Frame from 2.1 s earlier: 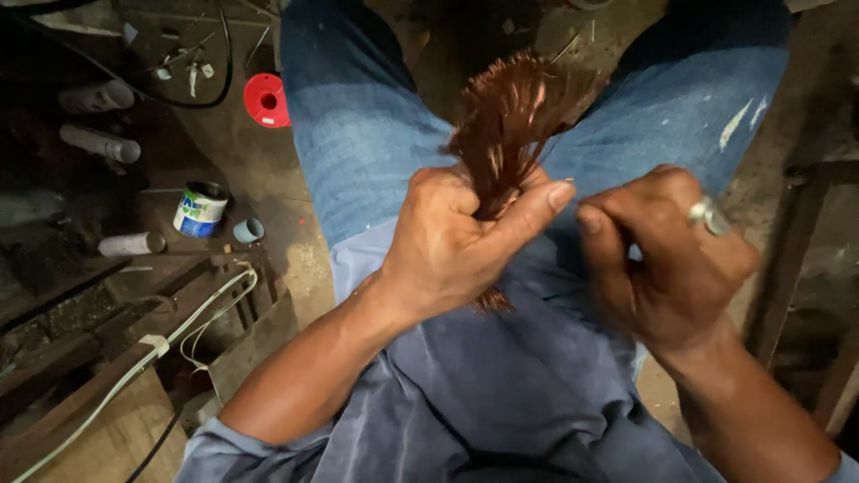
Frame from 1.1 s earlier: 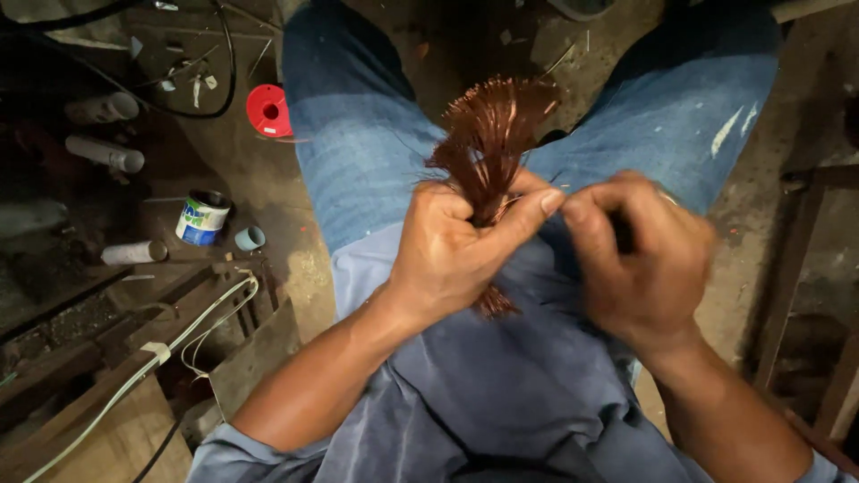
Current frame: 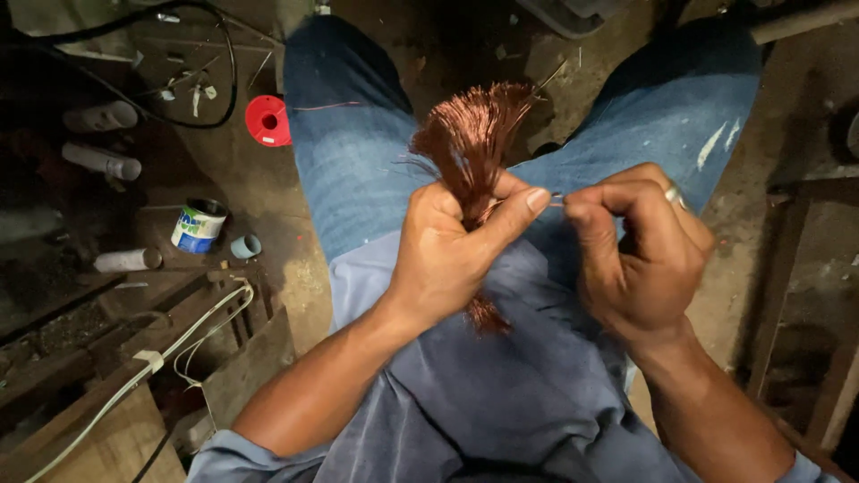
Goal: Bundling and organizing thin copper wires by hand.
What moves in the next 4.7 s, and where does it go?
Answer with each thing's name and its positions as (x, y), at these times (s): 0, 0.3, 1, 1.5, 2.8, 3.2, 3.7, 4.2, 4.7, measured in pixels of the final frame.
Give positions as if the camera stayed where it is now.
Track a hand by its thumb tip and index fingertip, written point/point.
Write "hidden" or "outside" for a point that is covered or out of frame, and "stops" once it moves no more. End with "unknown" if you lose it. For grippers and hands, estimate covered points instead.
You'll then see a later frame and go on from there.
bundle of thin copper wires: (475, 188) (472, 185) (488, 176) (514, 182) (489, 191) (479, 187) (454, 180) (471, 196) (459, 188)
left hand: (536, 203)/(533, 214) (536, 203)/(533, 215) (517, 209)/(543, 172) (534, 211)/(561, 212) (529, 208)/(527, 191) (531, 202)/(537, 198) (497, 189)/(506, 181) (517, 210)/(525, 197) (507, 199)/(513, 183)
right hand: (568, 195)/(584, 203) (578, 201)/(580, 210) (595, 188)/(585, 231) (562, 226)/(580, 188) (598, 153)/(670, 81) (607, 152)/(664, 67) (529, 246)/(544, 229) (547, 205)/(553, 194) (558, 197)/(566, 176)

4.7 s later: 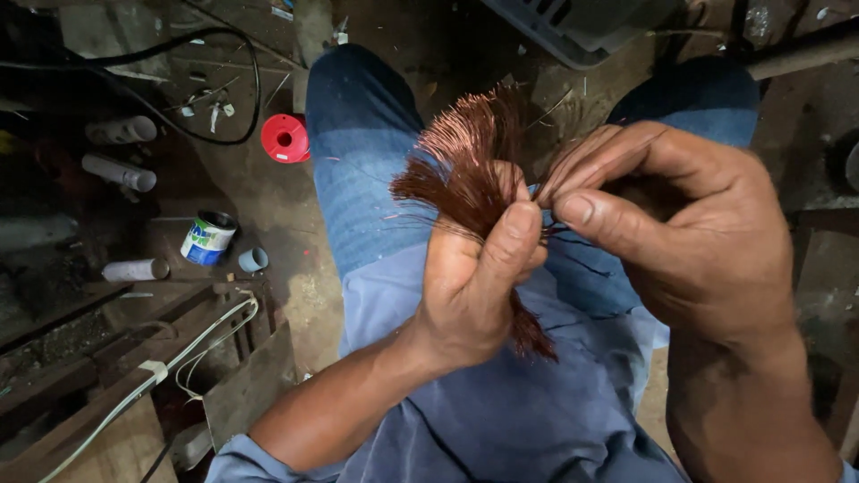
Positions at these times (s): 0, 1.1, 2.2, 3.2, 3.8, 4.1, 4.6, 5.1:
bundle of thin copper wires: (479, 205) (478, 203) (480, 205) (463, 205) stops
left hand: (525, 217)/(531, 202) (524, 212)/(529, 199) (534, 214)/(539, 194) (515, 212)/(516, 198) stops
right hand: (573, 217)/(582, 198) (587, 222)/(604, 190) (576, 193)/(584, 183) (582, 196)/(580, 182) (613, 167)/(625, 142) (609, 179)/(631, 160) (608, 180)/(624, 156) (612, 189)/(624, 164)

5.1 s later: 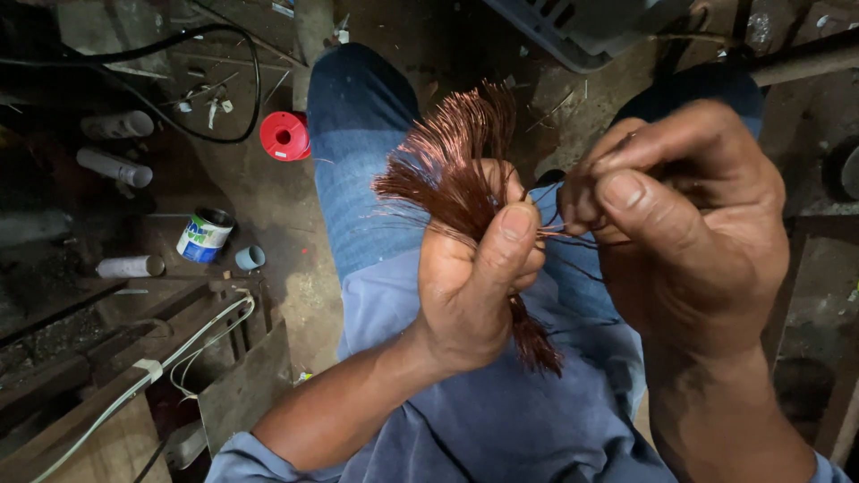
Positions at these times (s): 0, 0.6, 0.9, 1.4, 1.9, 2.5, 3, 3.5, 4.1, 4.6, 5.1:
bundle of thin copper wires: (470, 205) (476, 205) (474, 199) (472, 192) (492, 194) (485, 185) (493, 188) (462, 190) (472, 208) (501, 205) (514, 199)
left hand: (520, 217)/(521, 203) (529, 219)/(528, 197) (517, 214)/(526, 190) (515, 212)/(524, 199) (530, 209)/(550, 207) (523, 196)/(540, 203) (534, 209)/(548, 200) (508, 206)/(533, 207) (527, 228)/(545, 219) (546, 224)/(566, 206) (549, 212)/(541, 216)
right hand: (622, 193)/(635, 168) (593, 202)/(598, 179) (603, 199)/(619, 184) (588, 204)/(620, 187) (588, 193)/(630, 192) (603, 211)/(607, 191) (571, 244)/(573, 207) (831, 236)/(836, 197) (559, 248)/(580, 230) (592, 221)/(600, 204) (601, 214)/(626, 199)

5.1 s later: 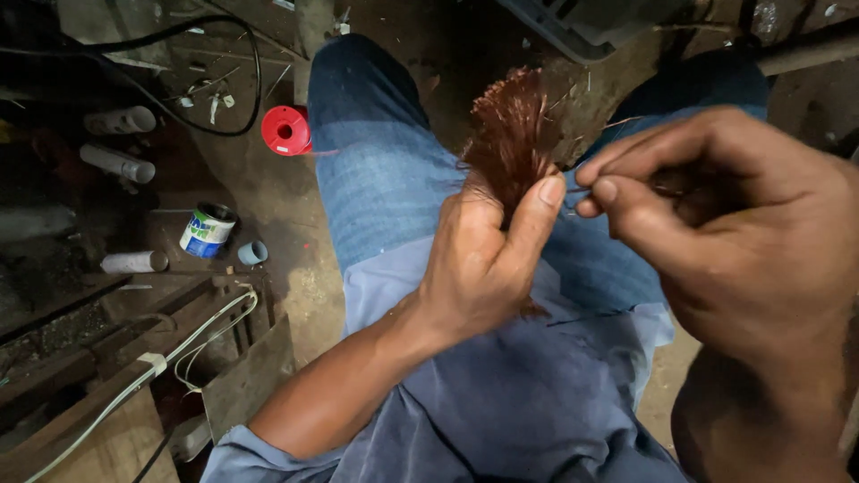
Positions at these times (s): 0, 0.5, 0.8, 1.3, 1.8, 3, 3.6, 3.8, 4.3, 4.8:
bundle of thin copper wires: (514, 181) (507, 181) (509, 183) (501, 183) (505, 180) (491, 192) (486, 188) (487, 189) (488, 196) (467, 191)
left hand: (550, 194)/(542, 199) (554, 198)/(577, 189) (558, 197)/(571, 190) (552, 196)/(569, 190) (553, 199)/(568, 189) (546, 210)/(548, 190) (536, 207)/(536, 190) (538, 209)/(536, 187) (562, 211)/(569, 172) (554, 192)/(554, 176)
right hand: (603, 196)/(630, 179) (582, 200)/(590, 171) (593, 180)/(594, 183) (590, 183)/(596, 176) (584, 192)/(593, 188) (636, 166)/(642, 130) (654, 152)/(649, 141) (651, 152)/(649, 138) (615, 169)/(647, 151) (587, 179)/(631, 166)

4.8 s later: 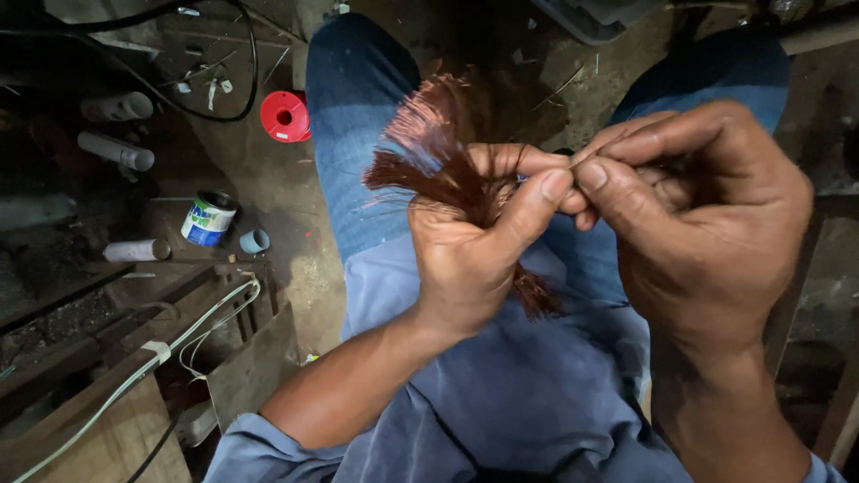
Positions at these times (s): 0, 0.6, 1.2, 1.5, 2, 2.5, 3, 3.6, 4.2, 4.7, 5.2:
bundle of thin copper wires: (466, 188) (464, 178) (462, 172) (465, 168) (488, 164) (504, 176) (502, 174) (498, 172) (500, 177) stops
left hand: (556, 190)/(557, 172) (536, 185)/(538, 168) (514, 180)/(504, 165) (510, 159)/(520, 183) (544, 166)/(557, 192) (574, 209)/(571, 212) (570, 199)/(563, 201) (563, 185)/(555, 209) (578, 200)/(578, 202) (576, 201)/(571, 212) (578, 200)/(574, 209)
right hand: (591, 174)/(638, 161) (574, 186)/(623, 175) (585, 179)/(630, 169) (599, 162)/(658, 158) (628, 156)/(710, 119) (610, 172)/(611, 208) (591, 190)/(605, 191) (579, 192)/(600, 178) (603, 187)/(612, 194) (596, 198)/(611, 185) (579, 222)/(622, 167)

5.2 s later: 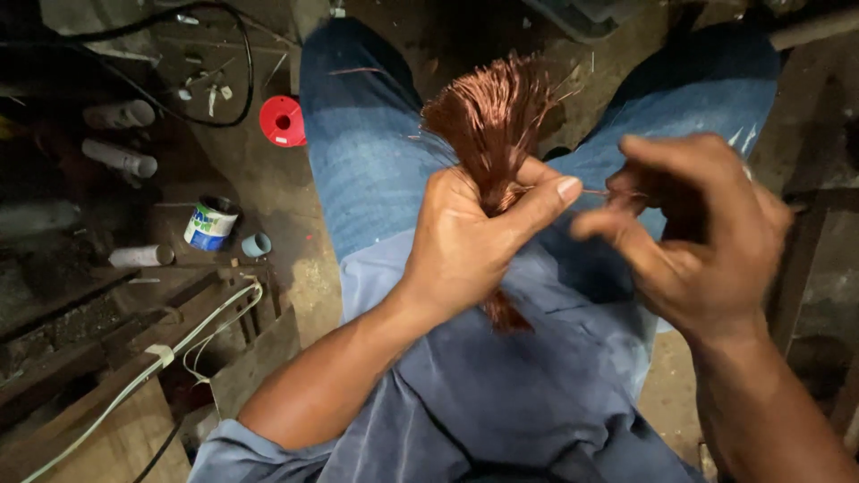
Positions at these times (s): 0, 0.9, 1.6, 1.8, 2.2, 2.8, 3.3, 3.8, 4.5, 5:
bundle of thin copper wires: (494, 177) (491, 182) (502, 187) (504, 184) (482, 163) (480, 165) (488, 173) (486, 172) (485, 159) (492, 168)
left hand: (568, 193)/(564, 202) (563, 199)/(559, 213) (567, 205)/(572, 204) (560, 201)/(559, 208) (528, 162)/(534, 177) (532, 168)/(536, 183) (550, 190)/(550, 192) (549, 187)/(548, 186) (500, 153)/(551, 164) (516, 173)/(555, 191)
right hand: (572, 215)/(614, 158) (604, 187)/(614, 195) (635, 148)/(630, 208) (632, 136)/(653, 209) (652, 164)/(639, 166) (574, 193)/(581, 191) (615, 177)/(618, 235) (609, 185)/(603, 221) (596, 183)/(590, 201) (647, 180)/(609, 126)

